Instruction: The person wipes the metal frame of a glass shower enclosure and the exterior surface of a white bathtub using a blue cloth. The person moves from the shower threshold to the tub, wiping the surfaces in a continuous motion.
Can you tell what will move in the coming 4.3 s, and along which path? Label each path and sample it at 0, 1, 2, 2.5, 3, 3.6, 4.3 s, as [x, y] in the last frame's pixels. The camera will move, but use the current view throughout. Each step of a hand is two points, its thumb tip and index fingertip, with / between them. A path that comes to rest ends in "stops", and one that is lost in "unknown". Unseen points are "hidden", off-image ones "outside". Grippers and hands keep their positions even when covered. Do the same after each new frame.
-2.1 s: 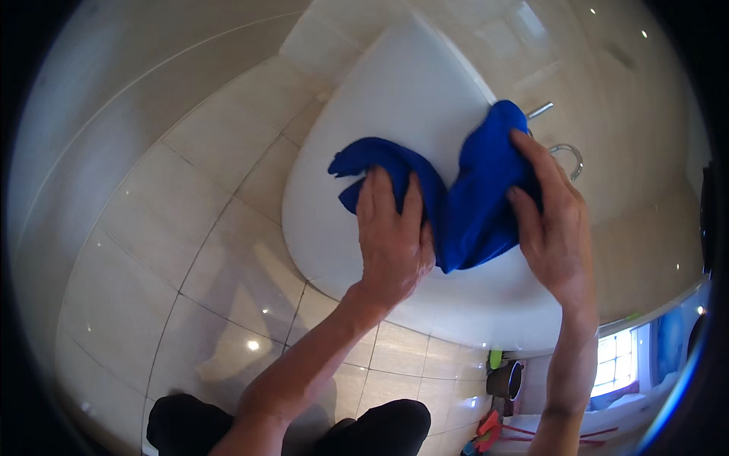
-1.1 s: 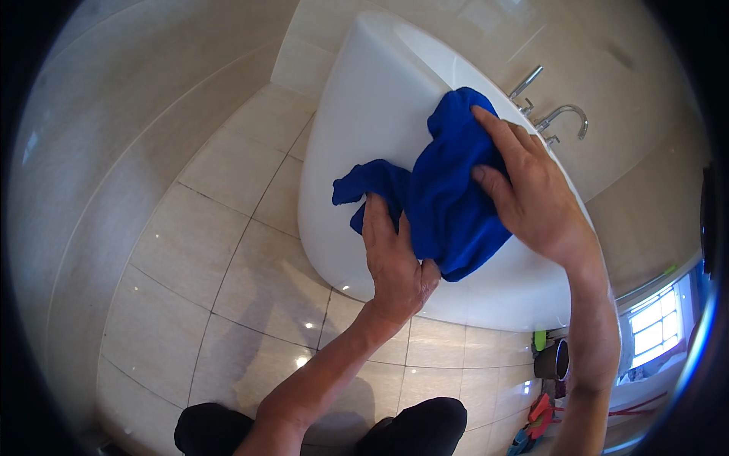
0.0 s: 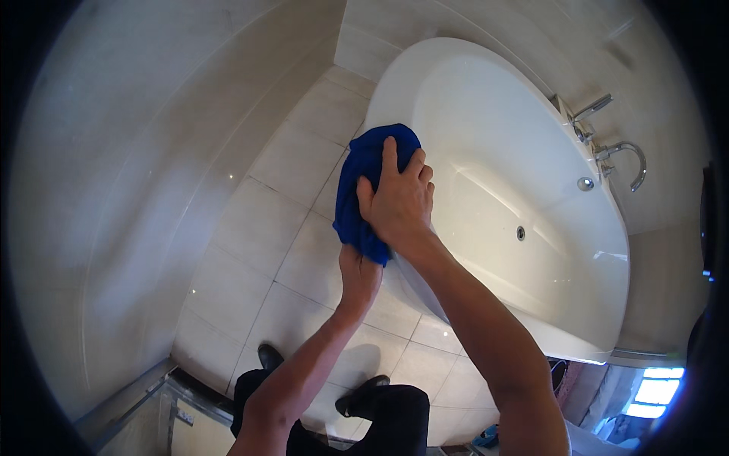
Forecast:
blue cloth: [370, 188] [376, 136] [404, 87] [405, 90] [424, 76] [405, 95] [393, 118]
left hand: [377, 234]/[379, 228] [369, 173]/[373, 179] [395, 112]/[386, 113] [394, 118]/[387, 119] [413, 91]/[408, 92] [391, 121]/[386, 117] [372, 147]/[369, 161]
right hand: [365, 182]/[394, 142] [375, 122]/[410, 92] [415, 73]/[451, 69] [412, 79]/[450, 75] [436, 68]/[471, 71] [408, 87]/[443, 75] [393, 101]/[393, 102]

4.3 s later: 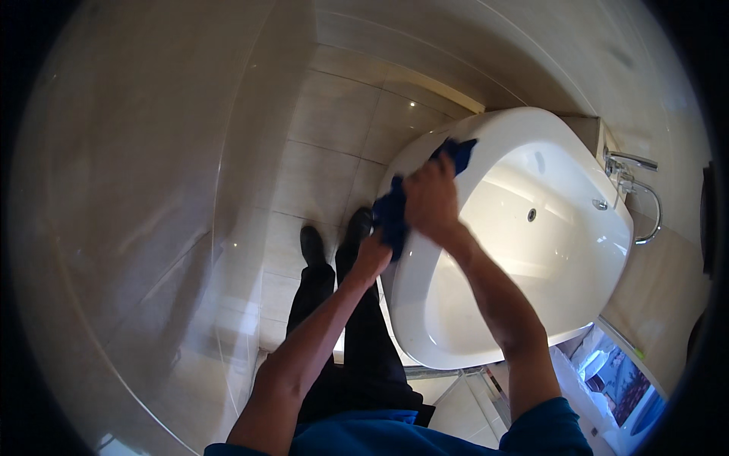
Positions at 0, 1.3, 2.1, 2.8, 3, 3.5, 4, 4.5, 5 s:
blue cloth: [412, 194] [444, 152] [487, 112] [522, 113] [529, 122] [530, 125] [539, 127] [534, 125] [563, 149]
left hand: [394, 230]/[392, 228] [422, 194]/[421, 200] [454, 135]/[448, 118] [484, 120]/[485, 102] [492, 130]/[491, 113] [495, 130]/[498, 113] [513, 119]/[512, 115] [500, 112]/[500, 109] [534, 132]/[528, 124]
right hand: [413, 196]/[412, 188] [457, 145]/[458, 131] [503, 91]/[506, 88] [530, 112]/[548, 113] [545, 120]/[556, 122] [542, 117]/[550, 120] [542, 114]/[549, 118] [541, 112]/[549, 115] [568, 142]/[582, 150]

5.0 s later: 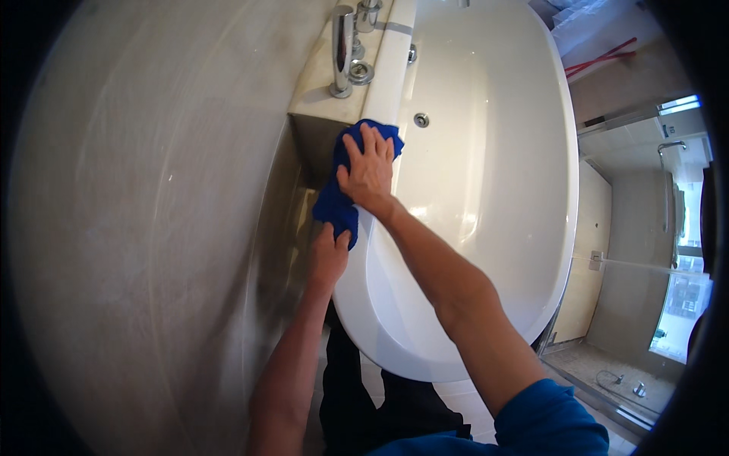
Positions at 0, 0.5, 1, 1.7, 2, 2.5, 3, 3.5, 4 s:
blue cloth: [353, 177] [349, 205] [353, 168] [353, 180] [359, 149] [351, 231] [348, 251] [341, 279] [336, 275]
left hand: [345, 233]/[337, 233] [348, 263]/[338, 256] [356, 223]/[344, 213] [350, 236]/[339, 228] [359, 202]/[347, 197] [338, 265]/[341, 263] [341, 303]/[351, 302] [333, 303]/[338, 305] [331, 292]/[332, 295]
right hand: [342, 167]/[345, 137] [349, 194]/[352, 164] [353, 148]/[363, 117] [354, 162]/[361, 130] [358, 132]/[365, 103] [361, 238]/[351, 218] [338, 280]/[328, 270] [357, 292]/[349, 282] [349, 294]/[346, 284]

